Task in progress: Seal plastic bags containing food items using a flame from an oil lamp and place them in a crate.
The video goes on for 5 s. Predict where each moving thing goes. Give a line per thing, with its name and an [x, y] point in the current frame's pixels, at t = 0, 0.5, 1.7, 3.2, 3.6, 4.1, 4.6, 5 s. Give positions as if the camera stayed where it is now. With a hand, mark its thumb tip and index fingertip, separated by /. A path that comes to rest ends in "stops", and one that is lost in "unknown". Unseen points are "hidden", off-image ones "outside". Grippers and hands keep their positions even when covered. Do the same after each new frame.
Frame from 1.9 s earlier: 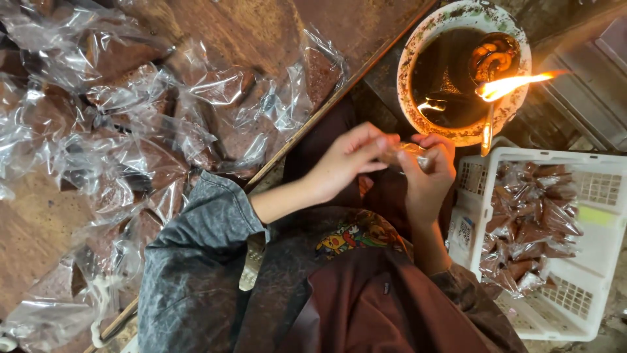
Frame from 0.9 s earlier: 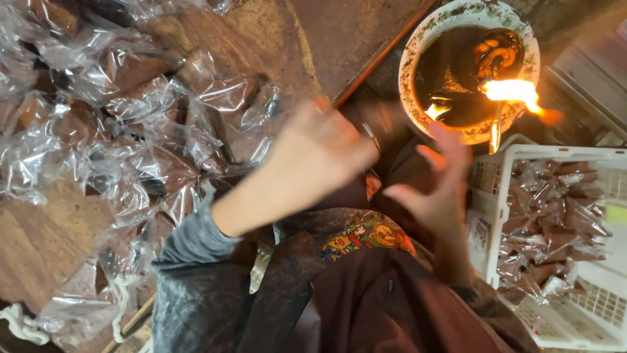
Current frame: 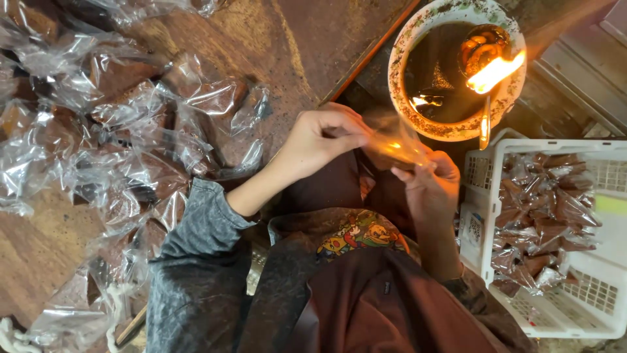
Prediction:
brown food piece in clear bag: [394, 147] [393, 157] [425, 168] [430, 150] [391, 138] [567, 189] hidden hidden
brown food piece in clear bag: [218, 98] [218, 98] [218, 98] [218, 98] [218, 98] [214, 101] [274, 91] [360, 176]
left hand: [373, 148]/[369, 139] [385, 174]/[379, 131] [369, 172]/[370, 142] [395, 175]/[401, 195] [359, 120]/[378, 114] [239, 77]/[232, 54] [283, 102]/[271, 99] [353, 166]/[334, 142]
right hand: [417, 164]/[424, 165] [447, 160]/[431, 171] [475, 166]/[484, 178] [451, 142]/[488, 128] [406, 146]/[450, 141] [605, 190]/[599, 195] [470, 166]/[483, 147] [357, 205]/[370, 171]

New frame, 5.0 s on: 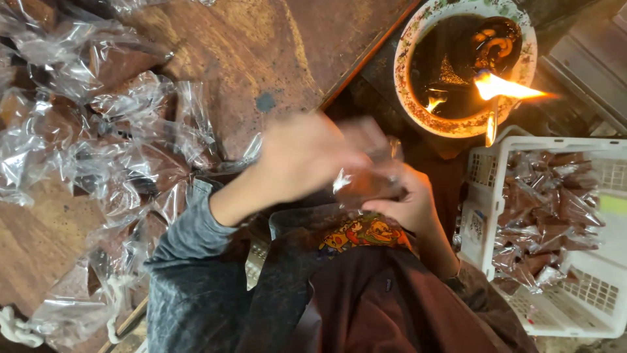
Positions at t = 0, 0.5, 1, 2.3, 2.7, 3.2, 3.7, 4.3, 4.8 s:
brown food piece in clear bag: [367, 178] [378, 163] [386, 149] [424, 178] [394, 200] [495, 159] [481, 137] [477, 132] [438, 153]
left hand: [361, 169]/[342, 145] [377, 163]/[363, 155] [368, 135]/[357, 121] [373, 198]/[382, 186] [383, 210]/[389, 209] [384, 247]/[393, 259] [392, 235]/[403, 237] [395, 238]/[403, 238] [400, 179]/[403, 206]
right hand: [362, 205]/[376, 171] [372, 188]/[386, 150] [411, 161]/[414, 158] [457, 165]/[475, 177] [383, 202]/[386, 183] [514, 139]/[504, 136] [503, 107]/[539, 102] [495, 100]/[534, 103] [453, 143]/[494, 135]

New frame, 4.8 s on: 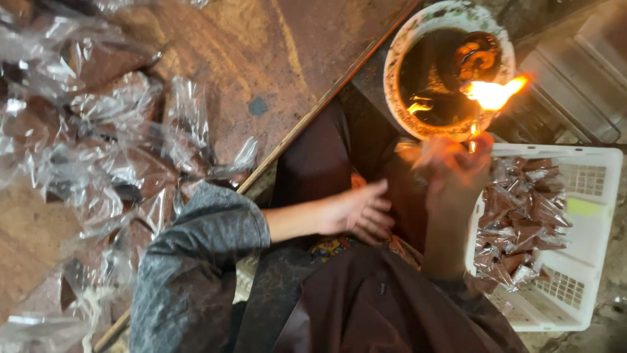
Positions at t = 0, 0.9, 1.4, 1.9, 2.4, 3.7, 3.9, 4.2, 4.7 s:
brown food piece in clear bag: [423, 155] [367, 146] [538, 181] [551, 174] stops
brown food piece in clear bag: [188, 123] [188, 123] [185, 112] [266, 44] [344, 156] [379, 164] [379, 162] [391, 168] [375, 202]
left hand: [386, 182]/[389, 208] [365, 144]/[362, 121] [235, 85]/[208, 67] [246, 81]/[229, 93] [353, 172]/[331, 92] [358, 171]/[335, 167] [357, 166]/[331, 163] [354, 155]/[327, 161] [378, 231]/[384, 220]
right hand: [435, 147]/[473, 140] [385, 176]/[407, 121] [542, 208]/[529, 177] [397, 176]/[412, 145] [347, 192]/[362, 157] [392, 187]/[426, 153] [392, 182]/[405, 178] [423, 176]/[442, 184] [378, 210]/[369, 165]

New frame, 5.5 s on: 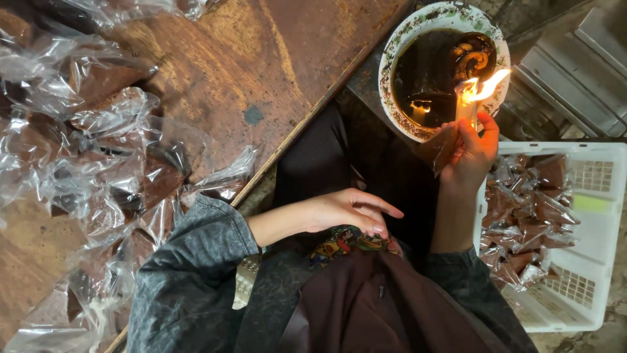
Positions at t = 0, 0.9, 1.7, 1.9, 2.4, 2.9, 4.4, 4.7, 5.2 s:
brown food piece in clear bag: [449, 142] [388, 162] [544, 185] hidden hidden hidden hidden hidden hidden
brown food piece in clear bag: [120, 113] [120, 113] [116, 112] [121, 105] [256, 39] [270, 46] [368, 179] [374, 170] [368, 159]
clear plastic bag: hidden [171, 145] [155, 140] [152, 139] [221, 102] [235, 99] [178, 107] stops
left hand: [380, 232]/[397, 217] [367, 156]/[379, 143] [202, 143]/[172, 126] [129, 111]/[129, 99] [179, 53]/[169, 50] [181, 71]/[178, 38] [346, 171]/[336, 160] [344, 165]/[333, 161] [347, 158]/[347, 122]
right hand: [468, 122]/[485, 115] [383, 162]/[403, 172] [555, 198]/[585, 192] [525, 181]/[547, 171] [454, 170]/[462, 157] [424, 171]/[429, 158] [363, 192]/[373, 172] [372, 190]/[392, 166] [395, 176]/[401, 178]

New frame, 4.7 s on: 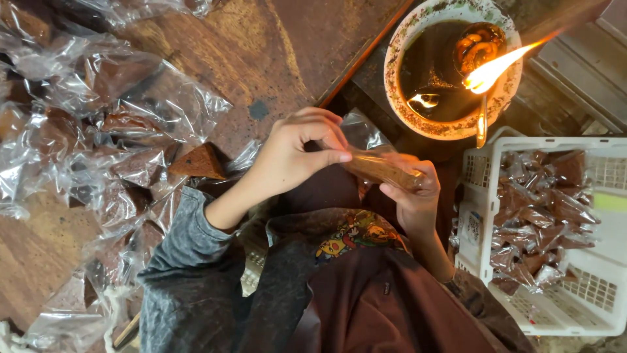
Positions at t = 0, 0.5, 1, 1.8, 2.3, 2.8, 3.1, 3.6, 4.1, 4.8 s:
brown food piece in clear bag: [382, 167] [376, 155] [384, 171] [384, 203] [464, 140] [424, 162] [376, 146] [580, 191] stops
clear plastic bag: [184, 103] [184, 103] [184, 103] [184, 103] [184, 103] [184, 103] [184, 103] [184, 103] [184, 103] [196, 86]
brown triangular food piece: [198, 163] [198, 163] [198, 163] [198, 163] [198, 163] [198, 163] [198, 163] [198, 163] [213, 157] [388, 150]
left hand: [352, 161]/[341, 157] [355, 155]/[355, 117] [357, 177]/[336, 176] [374, 236]/[382, 223] [380, 239]/[403, 217] [388, 195]/[392, 202] [353, 137]/[369, 131] [282, 157]/[292, 137] [203, 178]/[202, 134] [215, 123]/[215, 110]
right hand: [381, 187]/[402, 163] [405, 173]/[411, 175] [399, 187]/[409, 186] [387, 186]/[387, 167] [484, 124]/[466, 134] [464, 137]/[451, 145] [402, 163]/[406, 177] [574, 188]/[588, 181] [447, 158]/[432, 140] [401, 152]/[401, 143]

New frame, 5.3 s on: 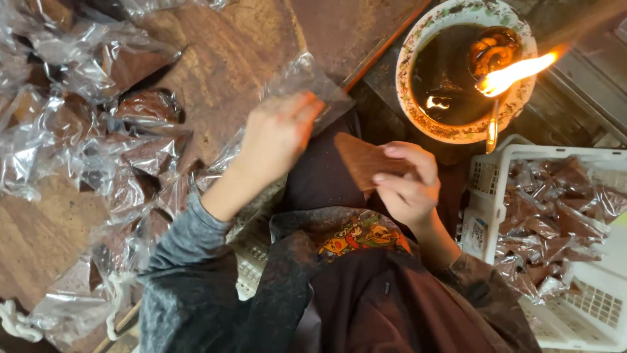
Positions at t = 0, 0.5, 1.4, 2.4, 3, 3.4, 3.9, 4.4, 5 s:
clear plastic bag: [299, 96] [316, 90] [342, 152] [370, 122] [359, 162] [391, 162] [397, 165] [396, 217] [397, 221]
brown triangular food piece: [367, 162] [379, 138] [364, 156] [372, 154] [376, 163] [397, 163] [410, 167] [401, 213] [406, 215]
left hand: [306, 115]/[318, 109] [352, 145]/[366, 130] [384, 204]/[410, 190] [356, 137]/[351, 118] [353, 140]/[343, 133] [371, 165]/[365, 161] [360, 157]/[352, 165] [375, 251]/[383, 245] [379, 245]/[388, 230]
right hand: [372, 171]/[378, 177] [371, 147]/[371, 149] [343, 156]/[348, 145] [394, 164]/[399, 151] [411, 166]/[414, 176] [444, 162]/[443, 177] [444, 184]/[457, 188] [441, 165]/[448, 145] [397, 217]/[389, 204]

